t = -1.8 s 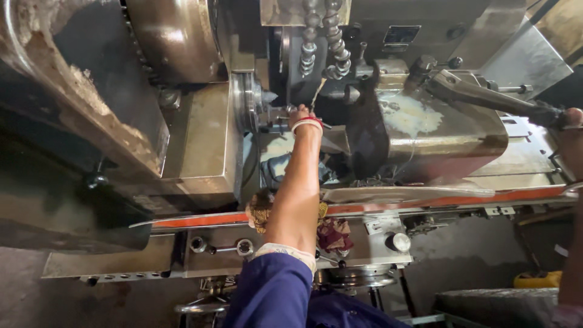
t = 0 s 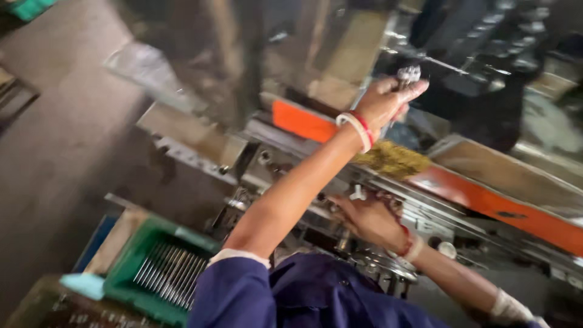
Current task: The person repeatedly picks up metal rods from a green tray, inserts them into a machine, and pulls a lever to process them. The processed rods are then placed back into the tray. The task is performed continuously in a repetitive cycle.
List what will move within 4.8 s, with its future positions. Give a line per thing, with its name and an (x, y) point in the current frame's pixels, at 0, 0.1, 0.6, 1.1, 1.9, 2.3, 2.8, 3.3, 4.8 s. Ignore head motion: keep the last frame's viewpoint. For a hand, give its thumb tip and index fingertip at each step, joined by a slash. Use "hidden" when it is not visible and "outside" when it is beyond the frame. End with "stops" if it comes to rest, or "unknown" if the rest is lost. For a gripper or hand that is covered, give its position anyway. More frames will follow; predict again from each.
metal clamp collar: (409, 75) (357, 95) (176, 207) (164, 238) (141, 256) (118, 276) outside outside (121, 313)
shiny steel rod: hidden hidden hidden (184, 234) (165, 245) (159, 244) (149, 278) (155, 272) hidden
left hand: (421, 87)/(414, 92) (371, 104)/(362, 107) (182, 198)/(186, 199) (169, 226)/(177, 234) (148, 244)/(152, 250) (119, 257)/(133, 268) outside outside (133, 303)/(145, 305)
right hand: (346, 219)/(338, 197) (315, 211)/(305, 190) (259, 202)/(262, 191) (193, 225)/(197, 236) (179, 233)/(182, 246) (165, 241)/(168, 246) (166, 268)/(165, 265) (164, 265)/(157, 268) (181, 289)/(182, 286)

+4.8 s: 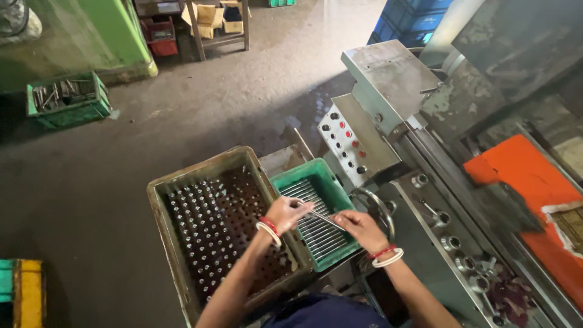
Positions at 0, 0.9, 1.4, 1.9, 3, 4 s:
metal clamp collar: (294, 204) (345, 226) (363, 222) (359, 231) (390, 239) (415, 193)
shiny steel rod: (324, 218) (360, 242) (376, 241) (374, 245) (399, 259) (406, 215)
left hand: (310, 203)/(306, 212) (345, 217)/(352, 222) (375, 227)/(370, 216) (376, 230)/(367, 245) (408, 240)/(398, 252) (425, 184)/(425, 185)
right hand: (339, 220)/(335, 220) (371, 257)/(377, 257) (380, 262)/(381, 263) (383, 263)/(386, 255) (406, 273)/(406, 292) outside

